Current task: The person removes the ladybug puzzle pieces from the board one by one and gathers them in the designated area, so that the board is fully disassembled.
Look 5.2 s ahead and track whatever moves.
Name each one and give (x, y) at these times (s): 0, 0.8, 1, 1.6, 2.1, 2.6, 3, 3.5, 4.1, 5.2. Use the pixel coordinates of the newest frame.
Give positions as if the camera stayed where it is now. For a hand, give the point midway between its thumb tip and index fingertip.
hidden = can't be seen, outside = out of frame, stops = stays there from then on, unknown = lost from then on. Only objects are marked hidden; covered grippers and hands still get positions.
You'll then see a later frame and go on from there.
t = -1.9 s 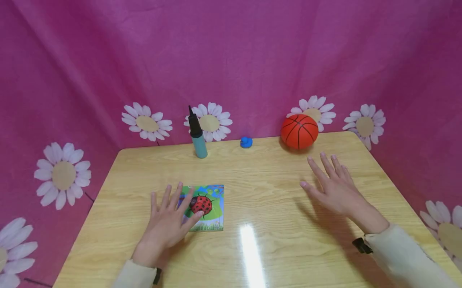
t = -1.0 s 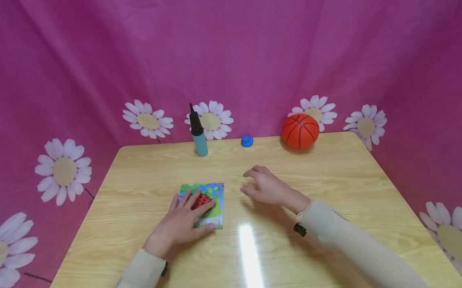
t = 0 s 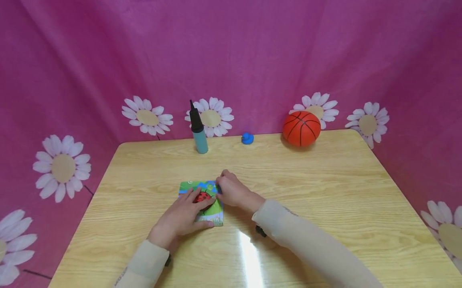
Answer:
blue and green corner puzzle piece: (214, 186) (213, 186) (213, 186) (222, 185) (268, 180) (298, 179) (301, 178) (302, 179) hidden (303, 179)
right hand: (220, 189) (220, 187) (218, 185) (227, 182) (269, 178) (299, 176) (302, 176) (303, 177) (275, 173) (205, 190)

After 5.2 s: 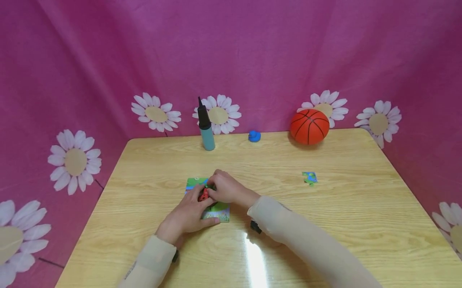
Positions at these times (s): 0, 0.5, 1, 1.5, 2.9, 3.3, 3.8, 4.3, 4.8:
blue, green and red edge puzzle piece: (205, 182) (208, 183) (208, 184) (208, 183) (274, 179) (286, 179) stops
right hand: (212, 187) (215, 186) (215, 185) (214, 183) (277, 177) (288, 177) (289, 176) (289, 176) (278, 172)

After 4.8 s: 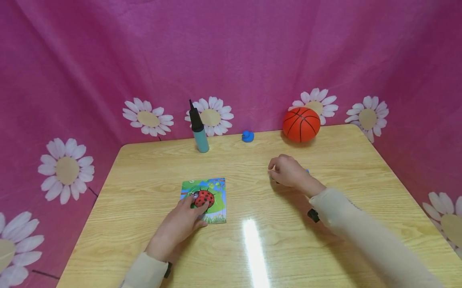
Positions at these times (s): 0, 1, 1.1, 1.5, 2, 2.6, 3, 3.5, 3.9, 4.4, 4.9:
green corner puzzle piece with ladybug eye: (188, 186) (188, 186) (188, 186) (188, 186) (188, 188) (189, 187) (188, 188) (214, 180) (240, 183) (256, 181) (256, 182)
right hand: (271, 170) (205, 192) (203, 192) (197, 189) (197, 188) (197, 185) (195, 184) (217, 178) (242, 179) (258, 179) (255, 179)

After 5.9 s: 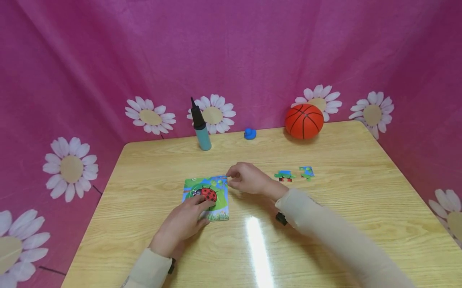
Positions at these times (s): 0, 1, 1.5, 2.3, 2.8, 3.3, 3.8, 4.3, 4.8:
red and light green edge puzzle piece: (219, 196) (218, 196) (217, 195) (224, 192) (251, 196) (286, 202) (312, 201) (316, 199) (315, 199)
right hand: (231, 179) (220, 197) (221, 196) (229, 189) (255, 191) (289, 197) (311, 196) stops

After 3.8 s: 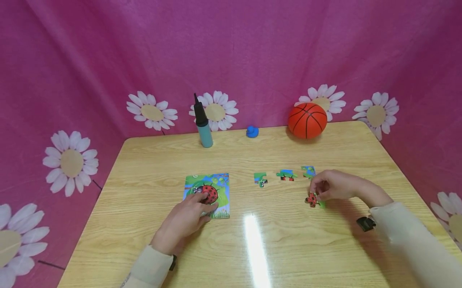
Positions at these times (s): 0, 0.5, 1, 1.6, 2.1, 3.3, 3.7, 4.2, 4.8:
right hand: (314, 196) (315, 194) (315, 194) (305, 189) (276, 182) (211, 198) (211, 197) (210, 192) (211, 188)

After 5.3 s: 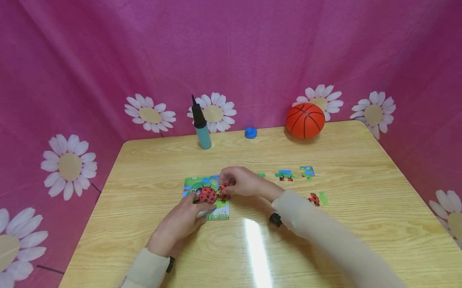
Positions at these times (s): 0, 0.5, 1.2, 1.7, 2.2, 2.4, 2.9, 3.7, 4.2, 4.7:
red black-spotted center puzzle piece: (224, 192) (262, 196) (290, 199) stops
left hand: (214, 212) (213, 211) (213, 211) (213, 211) (214, 210) (214, 210) (215, 212) (210, 222) stops
right hand: (226, 187) (263, 190) (287, 193) (285, 194) (284, 194) (279, 191) (255, 190) (203, 199) (198, 199) (199, 198)

